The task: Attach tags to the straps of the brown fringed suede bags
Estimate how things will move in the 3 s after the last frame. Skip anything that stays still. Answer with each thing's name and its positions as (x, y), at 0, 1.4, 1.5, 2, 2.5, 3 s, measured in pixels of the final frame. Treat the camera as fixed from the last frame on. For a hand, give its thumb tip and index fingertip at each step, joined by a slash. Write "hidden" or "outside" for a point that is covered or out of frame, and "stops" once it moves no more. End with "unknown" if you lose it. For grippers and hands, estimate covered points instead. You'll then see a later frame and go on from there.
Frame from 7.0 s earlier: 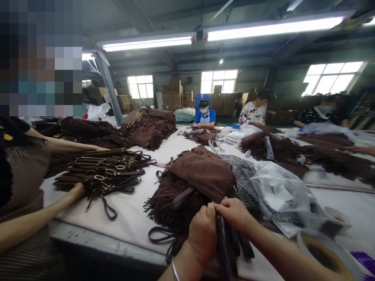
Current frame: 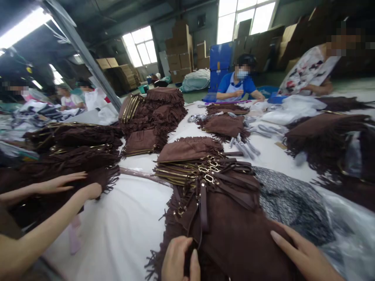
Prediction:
brown fringed suede bag: (234, 230) hidden hidden hidden hidden outside
left hand: (191, 250)/(192, 241) outside outside outside outside outside

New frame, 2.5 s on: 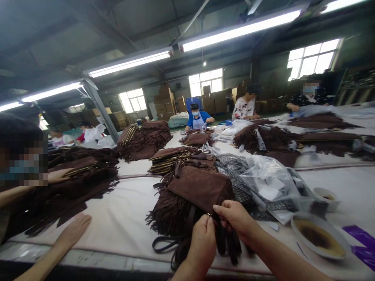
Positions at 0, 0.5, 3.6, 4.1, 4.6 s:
brown fringed suede bag: (198, 191) (197, 191) (174, 200) (122, 162) (169, 173)
brown wrist strap with gold clasp: (218, 233) (227, 231) (218, 241) (213, 222) (210, 207)
left hand: (214, 216)/(217, 228) (195, 229)/(192, 224) (164, 182)/(168, 178) (115, 154)/(117, 156) (162, 163)/(165, 164)
right hand: (213, 205)/(222, 214) (222, 201)/(230, 210) (213, 238)/(219, 256) unknown

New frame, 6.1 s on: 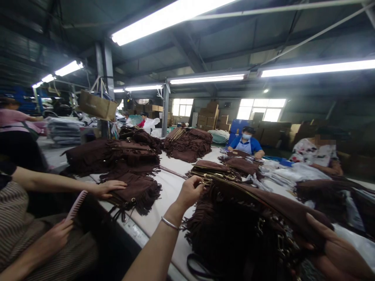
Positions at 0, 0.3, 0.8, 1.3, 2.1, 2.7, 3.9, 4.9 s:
brown fringed suede bag: (264, 207) (265, 205) (240, 222) (245, 228) (240, 226) (244, 229) (255, 234) (296, 209)
brown wrist strap with gold clasp: hidden hidden (197, 258) outside outside outside hidden outside
left hand: (204, 185)/(205, 183) (203, 197)/(205, 195) (204, 243)/(207, 253) (201, 244)/(206, 258) (203, 249)/(212, 264) (209, 250)/(211, 264) outside/(231, 259) (286, 202)/(294, 204)

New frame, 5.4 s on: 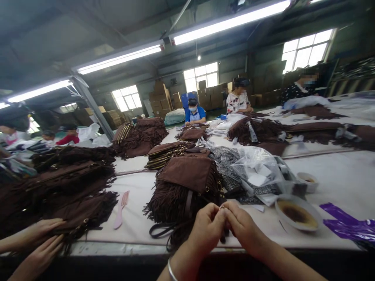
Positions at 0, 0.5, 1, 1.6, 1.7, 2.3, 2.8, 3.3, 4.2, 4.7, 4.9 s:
brown wrist strap with gold clasp: (223, 226) (217, 223) (218, 204) (217, 203) (216, 203) (208, 196) (211, 224) (205, 226) (203, 219) stops
translucent plastic sleeve: hidden hidden hidden hidden hidden hidden hidden hidden (245, 184) (250, 192) (241, 209)
left hand: (226, 211)/(226, 221) (216, 204)/(212, 214) (202, 188)/(201, 194) unknown
right hand: (223, 208)/(223, 218) (221, 216)/(215, 210) (216, 188)/(211, 186) (214, 187)/(209, 182) (214, 187)/(209, 180) (208, 185)/(204, 178) (214, 227)/(213, 235) (237, 241)/(235, 246) (249, 187)/(249, 189) (259, 194)/(257, 199) (243, 217)/(248, 228)

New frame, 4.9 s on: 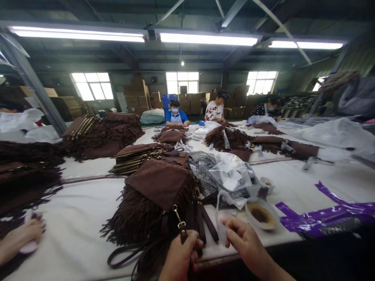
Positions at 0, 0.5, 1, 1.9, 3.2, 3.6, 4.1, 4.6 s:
brown wrist strap with gold clasp: (184, 238) (178, 242) (173, 242) (178, 236) (171, 242) (176, 243) (179, 253) (180, 234)
translucent plastic sleeve: (222, 219) (193, 230) (205, 269) (197, 250) (194, 256) (196, 260) outside outside
left hand: (197, 229)/(197, 237) (193, 244)/(188, 228) (187, 233)/(185, 241) (195, 232)/(189, 241) (185, 233)/(182, 240) (190, 238)/(187, 245) (190, 278)/(192, 277) (190, 242)/(191, 242)
right hand: (224, 228)/(229, 239) (194, 219)/(197, 227) (191, 240)/(192, 240) (250, 215)/(254, 212) (209, 217)/(206, 209) (192, 230)/(192, 238) (201, 250)/(203, 255) (202, 271)/(205, 280)

